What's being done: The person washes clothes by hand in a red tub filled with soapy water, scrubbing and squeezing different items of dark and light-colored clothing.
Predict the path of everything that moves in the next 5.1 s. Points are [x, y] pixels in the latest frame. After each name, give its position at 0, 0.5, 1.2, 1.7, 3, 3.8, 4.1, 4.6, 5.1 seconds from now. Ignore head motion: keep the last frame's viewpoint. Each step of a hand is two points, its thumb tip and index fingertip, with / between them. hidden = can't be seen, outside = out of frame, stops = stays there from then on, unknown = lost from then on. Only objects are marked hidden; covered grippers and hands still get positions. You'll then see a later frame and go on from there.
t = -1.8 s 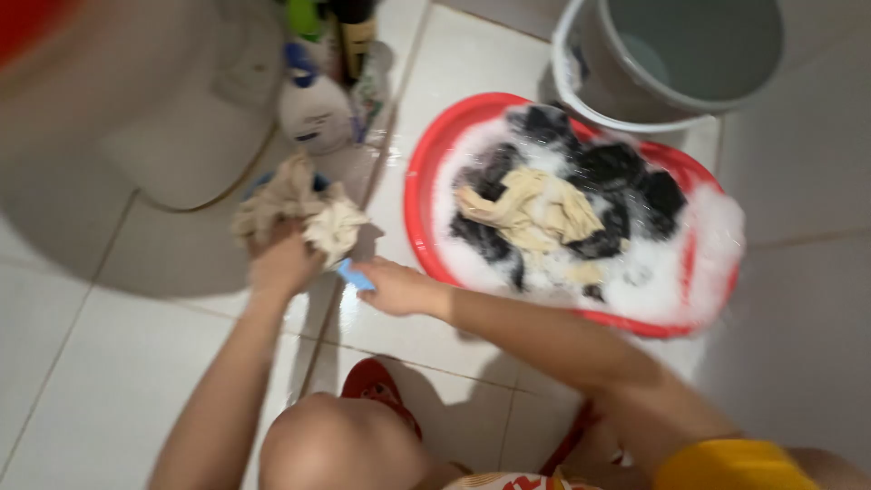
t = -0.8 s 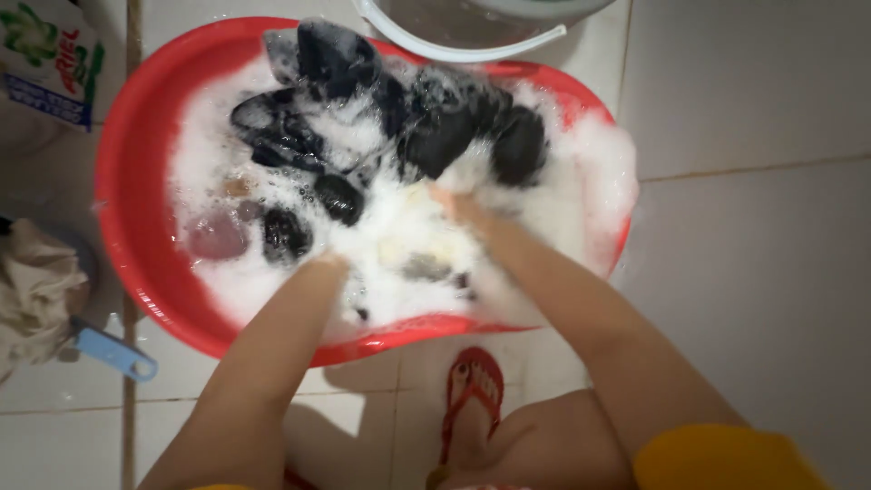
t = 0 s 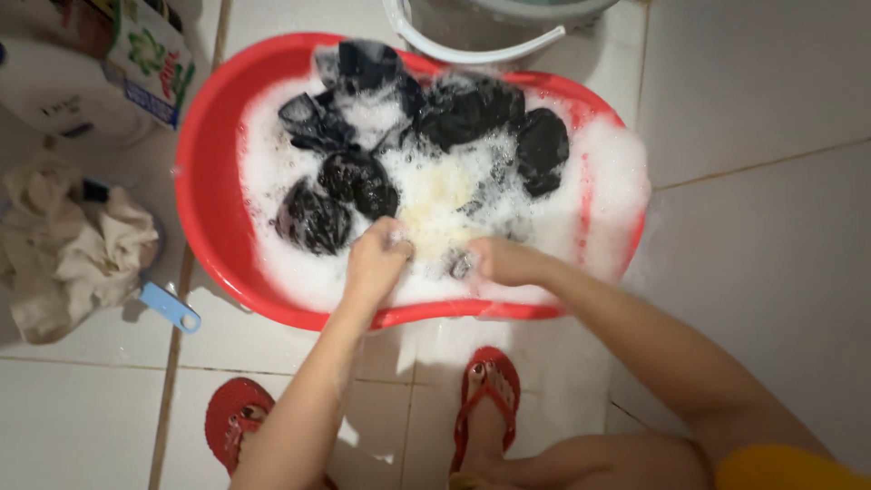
dark brown garment: [460, 263] [513, 186] [420, 185] [435, 237] outside [447, 229] [492, 202] [432, 76] [416, 38]
left hand: [408, 242]/[399, 222] [465, 263]/[460, 209] [388, 140]/[350, 86] [417, 198]/[406, 168] unknown
right hand: [476, 270]/[462, 262] [627, 137]/[606, 134] [484, 129]/[479, 108] [423, 177]/[429, 162] outside [433, 187]/[434, 183] [430, 195]/[431, 190] outside unknown

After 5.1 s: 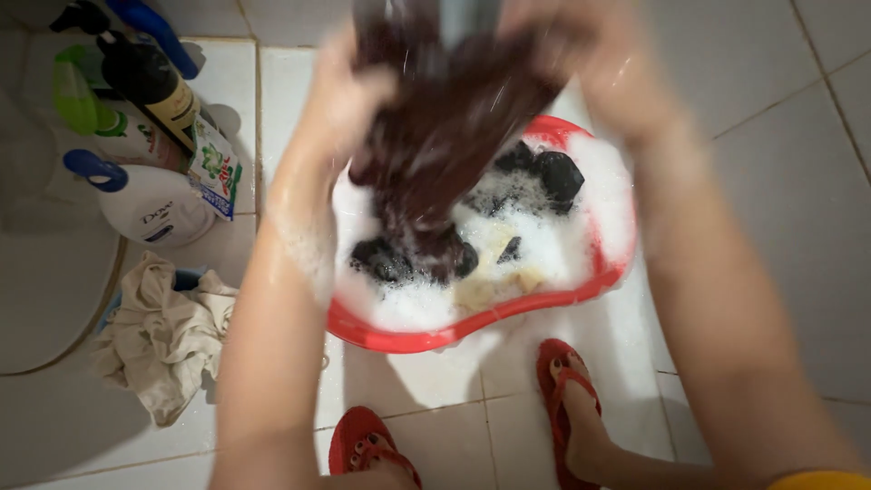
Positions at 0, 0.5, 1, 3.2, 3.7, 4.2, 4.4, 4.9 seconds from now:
dark brown garment: [442, 122] [439, 230] [475, 228] hidden [443, 215] [475, 209] [425, 219] [458, 137]
left hand: [398, 93]/[408, 56] [430, 257]/[414, 247] [433, 215]/[436, 208] unknown

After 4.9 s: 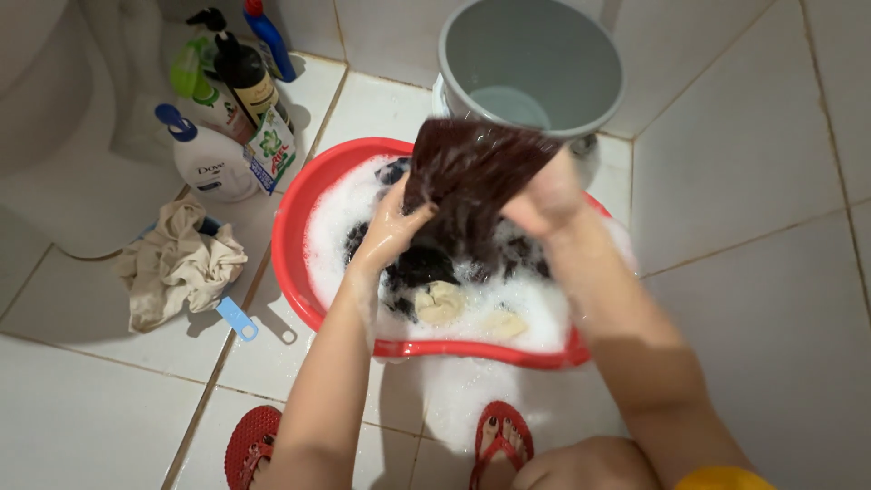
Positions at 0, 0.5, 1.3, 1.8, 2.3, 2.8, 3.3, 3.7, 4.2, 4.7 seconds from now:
dark brown garment: [474, 177] [464, 229] [476, 211] [466, 207] [463, 230] [500, 182] [436, 214] [449, 221] [467, 220] [462, 232]
left hand: [436, 201]/[429, 164] [454, 189]/[450, 187] [440, 226]/[426, 174] [381, 166]/[399, 158] [414, 116]/[414, 141] [439, 236]/[435, 207] [481, 210]/[476, 212] [415, 195]/[414, 196] [442, 225]/[447, 214] [434, 215]/[414, 178]
right hand: [521, 107]/[465, 123] [477, 198]/[461, 208] [533, 170]/[472, 165] [550, 157]/[495, 164] [465, 219]/[446, 230] [621, 171]/[521, 138] [492, 191]/[475, 197] [490, 195]/[459, 211] [515, 186]/[481, 181] [500, 206]/[502, 213]

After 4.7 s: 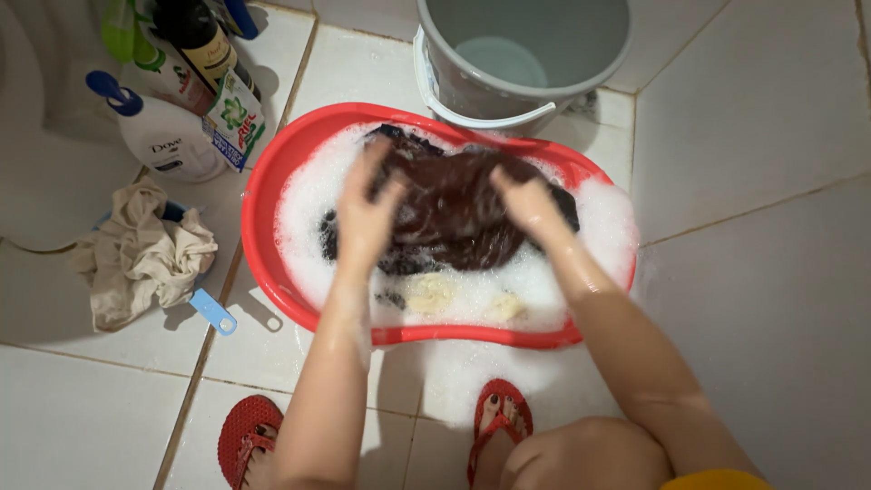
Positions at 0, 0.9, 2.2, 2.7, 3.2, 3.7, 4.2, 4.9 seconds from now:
dark brown garment: [449, 204] [444, 180] [445, 187] [456, 212] [438, 193] [475, 96] [510, 174] [510, 198]
left hand: [416, 189]/[391, 147] [432, 232]/[441, 217] [479, 171]/[480, 193] [432, 147]/[452, 185] [398, 143]/[433, 132] [393, 169]/[412, 165] [492, 154]/[493, 139] [513, 142]/[515, 104]
right hand: [490, 172]/[493, 178] [462, 225]/[475, 219] [488, 164]/[477, 178] [465, 187]/[453, 194] [441, 149]/[442, 153] outside [499, 164]/[502, 146] [539, 205]/[483, 192]

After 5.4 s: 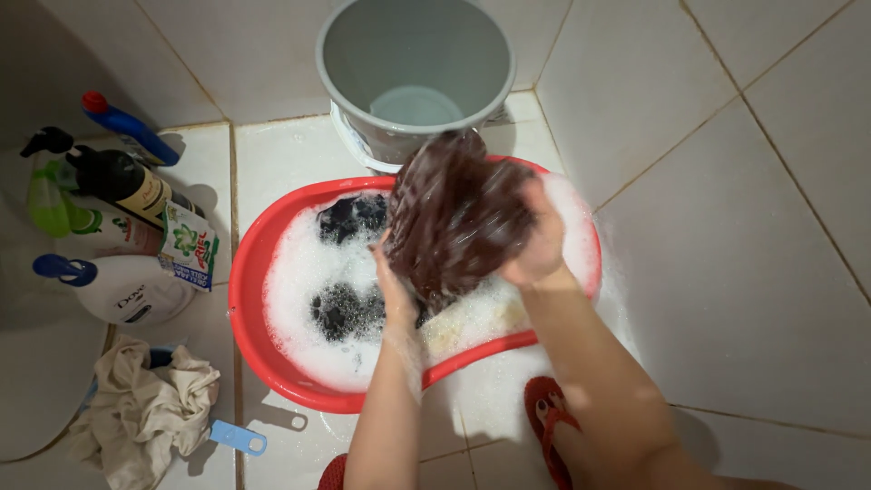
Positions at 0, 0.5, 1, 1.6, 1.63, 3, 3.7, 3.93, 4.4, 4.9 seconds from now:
dark brown garment: [456, 218] [466, 240] [421, 245] [406, 250] [405, 250] [467, 213] [457, 212] [463, 222] [423, 229] [438, 228]
left hand: [376, 238]/[396, 216] [473, 226]/[452, 210] [379, 214]/[371, 186] [442, 221]/[413, 201] [459, 223]/[428, 204] [402, 209]/[406, 201] [458, 221]/[428, 204] [447, 227]/[439, 222] [351, 236]/[346, 235] [423, 271]/[416, 270]
right hand: [529, 190]/[463, 171] [467, 189]/[440, 197] [478, 193]/[420, 215] [459, 206]/[430, 214] [462, 210]/[435, 215] [412, 251]/[418, 200] [429, 187]/[436, 179] [440, 188]/[430, 184] [494, 204]/[496, 207] [427, 231]/[441, 240]

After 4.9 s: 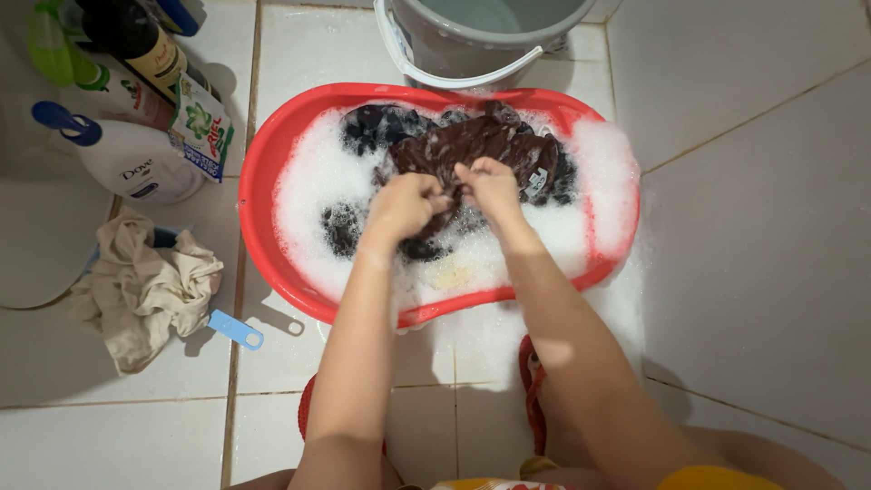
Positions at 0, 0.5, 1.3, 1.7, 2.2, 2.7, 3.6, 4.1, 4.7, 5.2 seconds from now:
dark brown garment: [470, 161] [476, 166] [438, 203] [454, 204] [465, 164] [484, 95] [456, 137] [432, 124] [390, 114] [372, 136]
left hand: [445, 204]/[437, 202] [429, 175]/[420, 161] [451, 245]/[444, 172] [450, 225]/[457, 178] [445, 219]/[445, 194] [417, 169]/[411, 167] [436, 114]/[415, 94] [313, 66]/[308, 53] [353, 8]/[361, 9] [334, 33]/[336, 45]
right hand: [456, 162]/[468, 175] [440, 168]/[449, 140] [453, 216]/[465, 193] [461, 219]/[465, 202] [470, 208]/[466, 197] outside [482, 53]/[452, 62] [520, 43]/[505, 43] [372, 166]/[375, 89] [365, 99]/[351, 68]

